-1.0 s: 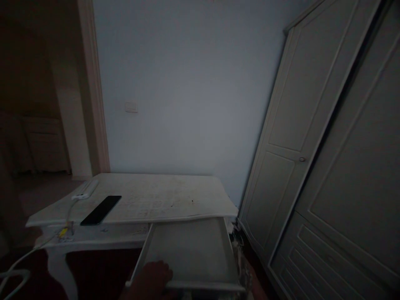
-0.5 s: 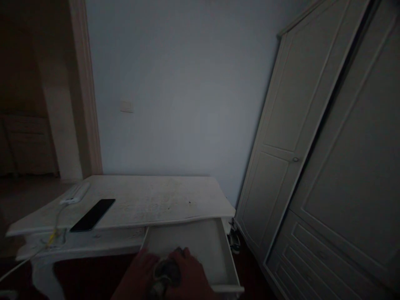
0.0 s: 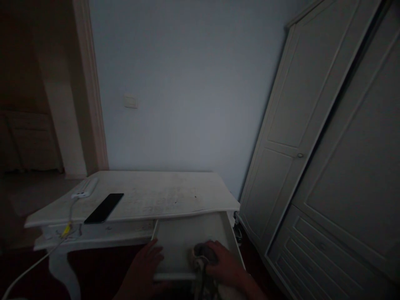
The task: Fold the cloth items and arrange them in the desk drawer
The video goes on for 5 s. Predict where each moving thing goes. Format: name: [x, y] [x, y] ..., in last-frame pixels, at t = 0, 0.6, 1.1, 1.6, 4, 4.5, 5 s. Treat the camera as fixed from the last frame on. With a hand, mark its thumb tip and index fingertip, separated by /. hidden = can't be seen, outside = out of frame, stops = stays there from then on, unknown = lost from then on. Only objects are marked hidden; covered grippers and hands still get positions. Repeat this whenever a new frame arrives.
grey and cream cloth: [205, 265] [203, 229] [174, 269] [198, 268] [164, 269] [206, 272] [181, 247]
left hand: [164, 287]/[163, 260] [165, 287]/[163, 263] [164, 283]/[165, 264] [166, 287]/[162, 264] [158, 279]/[163, 265] [166, 286]/[161, 266] [165, 286]/[161, 269]
right hand: [206, 272]/[201, 253] [209, 218]/[211, 205] [175, 287]/[175, 253] [199, 278]/[196, 253] [167, 293]/[165, 256] [206, 273]/[200, 260] [179, 251]/[179, 228]

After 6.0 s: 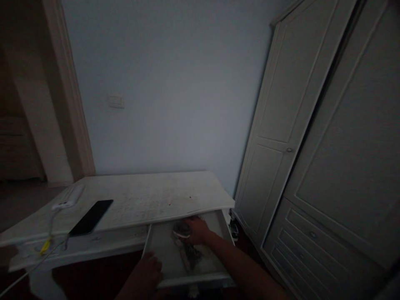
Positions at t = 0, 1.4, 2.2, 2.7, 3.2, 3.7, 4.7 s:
grey and cream cloth: [186, 243] [165, 260] [169, 249] [203, 252] [183, 248] [192, 251] hidden
left hand: [166, 293]/[160, 283] [174, 293]/[173, 284] [185, 290]/[177, 285] [182, 277]/[174, 284] [176, 266]/[178, 236] [185, 257]/[189, 232] unknown
right hand: [184, 244]/[183, 224] [172, 277]/[159, 256] [166, 254]/[165, 232] [205, 260]/[194, 237] [177, 247]/[175, 221] [209, 288]/[210, 269] [207, 286]/[213, 271]

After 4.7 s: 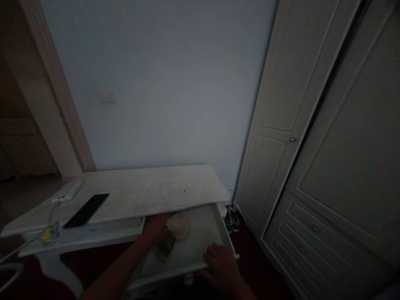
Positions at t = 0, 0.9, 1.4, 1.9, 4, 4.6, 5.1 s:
grey and cream cloth: hidden [187, 238] [182, 247] [198, 229] hidden [182, 255] [202, 239]

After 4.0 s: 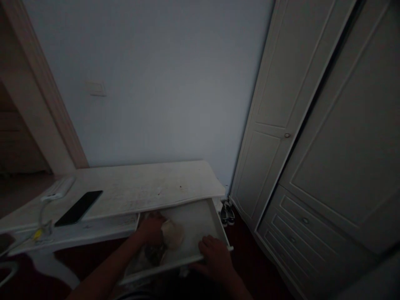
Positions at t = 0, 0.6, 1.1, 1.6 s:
grey and cream cloth: hidden [178, 250] [198, 234] [171, 237]

